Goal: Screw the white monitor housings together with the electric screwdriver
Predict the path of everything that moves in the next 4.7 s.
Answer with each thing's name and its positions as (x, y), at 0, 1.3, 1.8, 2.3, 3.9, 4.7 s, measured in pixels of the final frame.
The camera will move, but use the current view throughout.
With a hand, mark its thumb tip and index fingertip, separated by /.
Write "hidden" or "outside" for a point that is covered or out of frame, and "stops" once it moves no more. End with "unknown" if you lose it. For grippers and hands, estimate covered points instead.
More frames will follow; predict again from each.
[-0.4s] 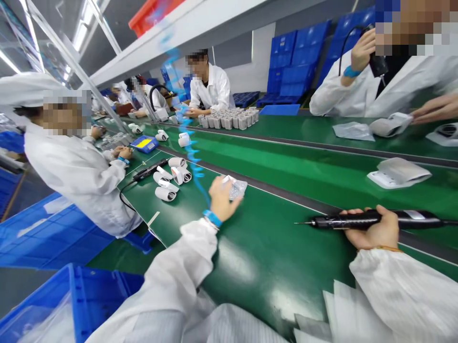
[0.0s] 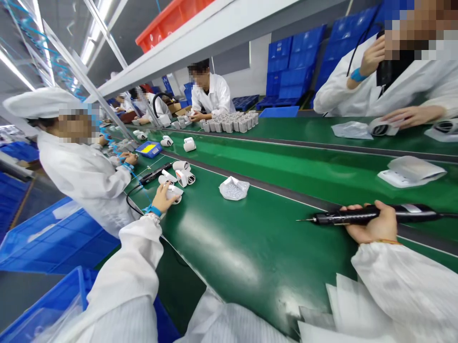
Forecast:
black electric screwdriver: (372, 215) (440, 215) (449, 223) (432, 219) (386, 222) (379, 222)
white wrist monitor with grey cuff: (174, 194) (275, 219) (300, 255) (302, 259) (281, 221) (418, 172)
left hand: (177, 196)/(169, 182) (272, 206)/(282, 212) (301, 253)/(308, 239) (307, 256)/(313, 241) (277, 216)/(272, 214) (253, 186)/(253, 185)
right hand: (372, 204)/(369, 206) outside/(446, 202) (455, 206)/(446, 199) (412, 209)/(404, 201) (383, 209)/(391, 213) (377, 209)/(378, 211)

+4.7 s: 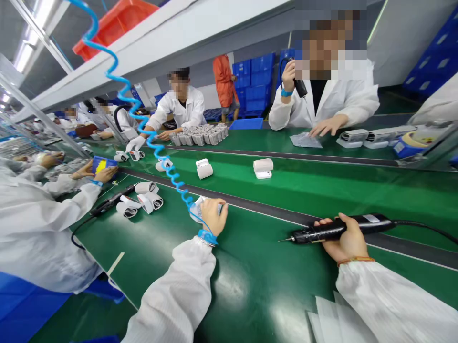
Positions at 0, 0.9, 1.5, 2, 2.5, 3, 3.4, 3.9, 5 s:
black electric screwdriver: (340, 229) (340, 229) (340, 229) (342, 230) (345, 231) (342, 230) (339, 230) (334, 229) (352, 230)
white wrist monitor with grey cuff: (204, 169) (204, 169) (204, 169) (204, 169) (204, 169) (204, 169) (204, 169) (294, 182) (273, 285)
left hand: (225, 205)/(226, 203) (210, 209)/(207, 213) (271, 249)/(263, 248) (284, 248)/(274, 246) (285, 246)/(275, 244) (283, 243)/(274, 241) (289, 236)/(278, 225) (270, 183)/(277, 169) (272, 282)/(273, 273)
right hand: (336, 216)/(337, 218) (338, 215)/(337, 219) (342, 216)/(340, 220) (342, 217)/(339, 220) (347, 217)/(343, 221) (343, 216)/(341, 221) (343, 215)/(341, 221) (341, 213)/(337, 218) (356, 215)/(352, 217)

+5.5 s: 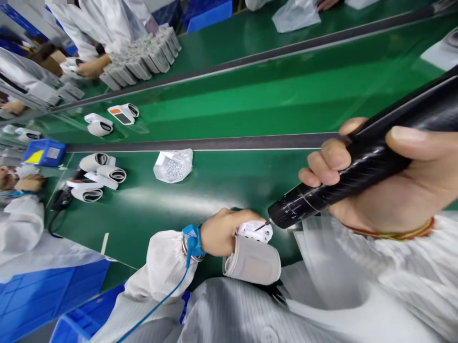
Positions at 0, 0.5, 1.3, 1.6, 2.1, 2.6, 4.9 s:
black electric screwdriver: (369, 157) (375, 161) (382, 158) (355, 154) (331, 136) (330, 135) hidden
white wrist monitor with grey cuff: (254, 253) (256, 258) (255, 257) (250, 245) (242, 156) (427, 23) (427, 23)
left hand: (257, 243)/(267, 229) (258, 249)/(264, 231) (257, 247)/(263, 232) (253, 235)/(257, 221) (241, 148)/(241, 147) (187, 156)/(190, 154) (270, 178)/(261, 178)
right hand: (373, 126)/(351, 132) (362, 154)/(340, 151) (354, 167)/(341, 169) (330, 143)/(317, 140) (335, 116)/(334, 121) (332, 117)/(331, 121) unknown

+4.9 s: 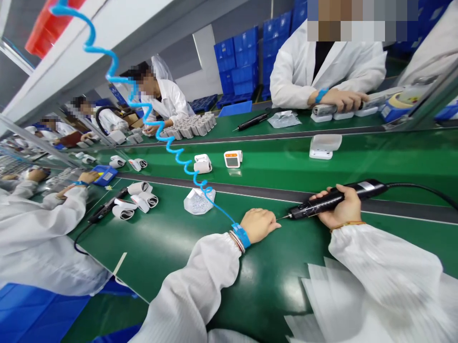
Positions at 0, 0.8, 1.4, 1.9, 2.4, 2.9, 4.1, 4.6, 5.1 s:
black electric screwdriver: hidden (335, 199) (328, 198) (325, 200) (331, 199) hidden (381, 198) stops
white wrist monitor with grey cuff: (233, 159) (233, 159) (233, 159) (271, 157) (243, 206) (258, 240) (272, 252) (274, 249) (275, 249)
left hand: (281, 226)/(272, 225) (280, 222)/(272, 220) (277, 191)/(268, 174) (277, 164)/(268, 152) (234, 198)/(245, 194) (259, 229)/(256, 217) (270, 252)/(272, 233) stops

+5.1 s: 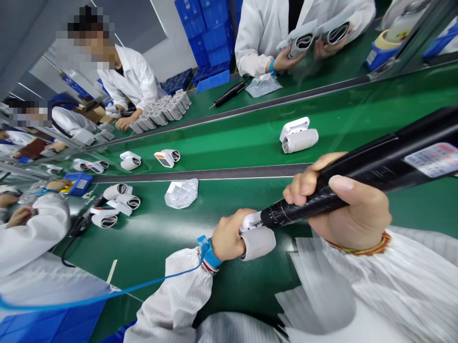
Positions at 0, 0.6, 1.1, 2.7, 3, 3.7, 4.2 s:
black electric screwdriver: (361, 171) (362, 170) (423, 132) (353, 143) (341, 145) (319, 161) (318, 160)
white wrist monitor with grey cuff: (257, 236) (261, 241) (255, 232) (130, 212) (124, 214) stops
white wrist monitor with grey cuff: (298, 135) (298, 135) (298, 135) (378, 115) (301, 128) (166, 233) (130, 230)
left hand: (256, 235)/(258, 217) (259, 238)/(262, 219) (256, 234)/(255, 211) (143, 222)/(115, 218) (186, 221)/(151, 212) (183, 238)/(161, 229) (227, 220)/(221, 204)
right hand: (327, 175)/(317, 169) (321, 171)/(315, 168) (414, 104)/(426, 81) (346, 129)/(361, 126) (321, 136)/(311, 131) (289, 167)/(288, 151) (296, 157)/(302, 147)

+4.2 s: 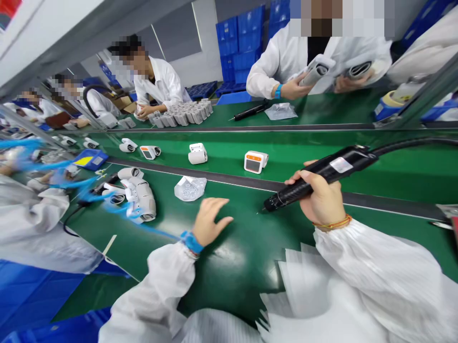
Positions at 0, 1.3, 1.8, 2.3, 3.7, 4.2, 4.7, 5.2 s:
black electric screwdriver: (318, 178) outside (395, 191) (334, 196) (326, 165) (325, 165) (366, 150) (362, 151)
white wrist monitor with grey cuff: (255, 161) (287, 164) (235, 195) (252, 220) (257, 227) (257, 226) (247, 175) (256, 142)
white wrist monitor with grey cuff: (198, 153) (198, 153) (198, 153) (198, 153) (198, 153) (198, 153) (198, 153) (317, 162)
left hand: (229, 217)/(226, 201) (301, 173)/(293, 157) (228, 184)/(237, 182) (259, 219)/(255, 201) (263, 227)/(267, 211) (261, 227)/(263, 209) (245, 171)/(245, 176) (305, 161)/(298, 149)
right hand: (301, 172)/(307, 166) outside unknown

